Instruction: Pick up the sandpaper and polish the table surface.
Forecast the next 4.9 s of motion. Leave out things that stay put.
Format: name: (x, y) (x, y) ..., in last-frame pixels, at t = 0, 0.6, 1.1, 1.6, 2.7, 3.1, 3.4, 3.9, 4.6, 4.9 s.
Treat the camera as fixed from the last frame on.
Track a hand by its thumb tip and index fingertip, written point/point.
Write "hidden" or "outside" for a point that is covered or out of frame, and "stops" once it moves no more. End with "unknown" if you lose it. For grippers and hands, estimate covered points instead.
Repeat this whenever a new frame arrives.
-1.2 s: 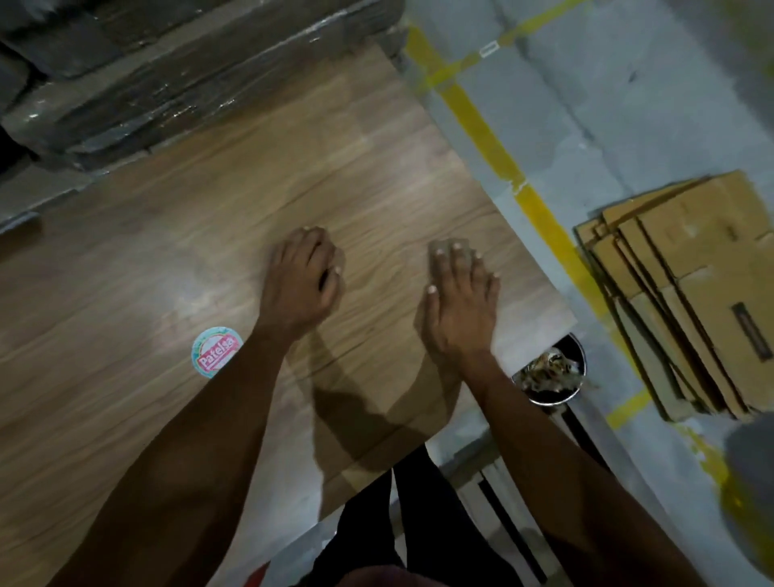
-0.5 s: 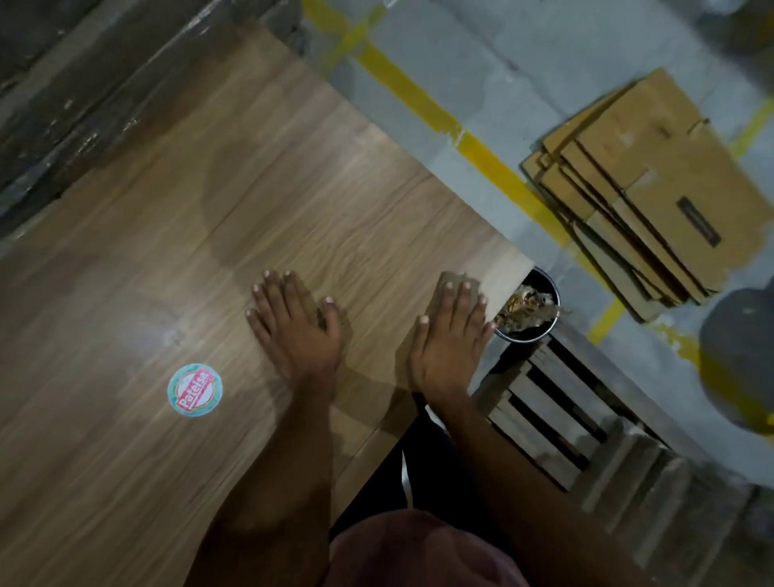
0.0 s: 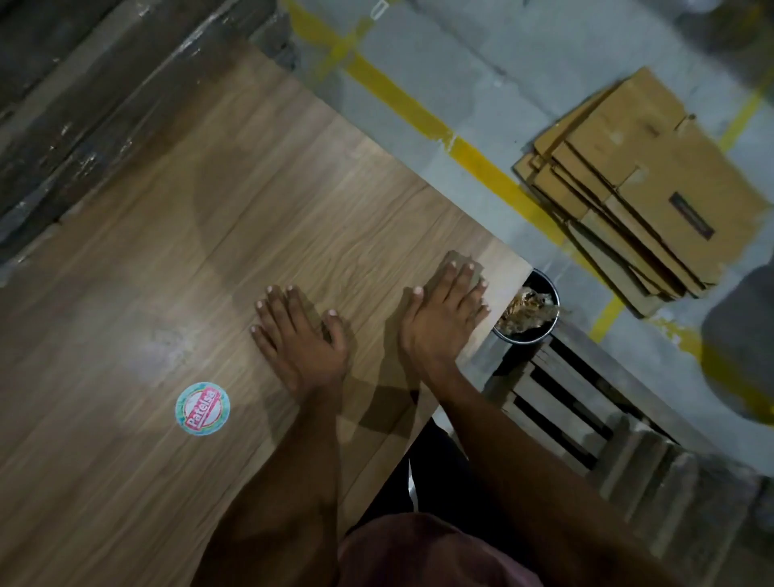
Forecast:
folded grey-brown sandpaper: (455, 274) (432, 231) (401, 199) (369, 169) (248, 121) (252, 105) (240, 82) (229, 71) (243, 81) (280, 135)
left hand: (325, 315)/(285, 291) (326, 314)/(286, 290) (326, 316)/(286, 290) (326, 315)/(285, 291) (318, 315)/(282, 293) (270, 292)/(260, 296) (255, 280)/(209, 279) (251, 277)/(208, 276) stops
right hand: (425, 289)/(459, 269) (409, 247)/(437, 224) (376, 217)/(406, 193) (348, 196)/(369, 165) (247, 160)/(241, 122) (237, 142)/(247, 103) (222, 116)/(235, 78) (208, 105)/(225, 72) (233, 115)/(240, 82) (284, 173)/(277, 134)

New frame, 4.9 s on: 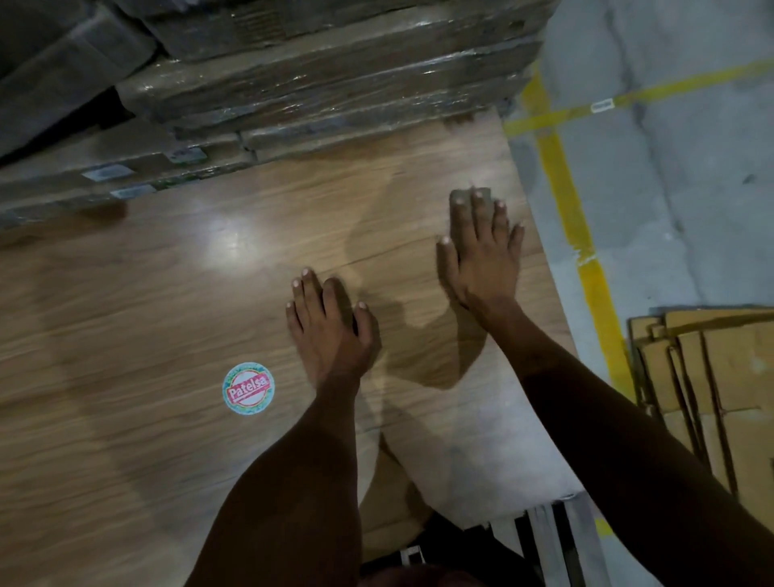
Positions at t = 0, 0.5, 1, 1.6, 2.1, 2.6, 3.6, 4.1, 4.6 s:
folded grey-brown sandpaper: (470, 206) (508, 329) (427, 421) (318, 490) outside outside outside outside outside
left hand: (357, 309)/(328, 283) (361, 313)/(330, 284) (345, 400)/(339, 369) (261, 512)/(261, 494) outside outside outside unknown
right hand: (451, 238)/(468, 202) (469, 346)/(507, 328) (408, 454)/(426, 409) (342, 493)/(331, 478) outside/(261, 578) outside outside unknown

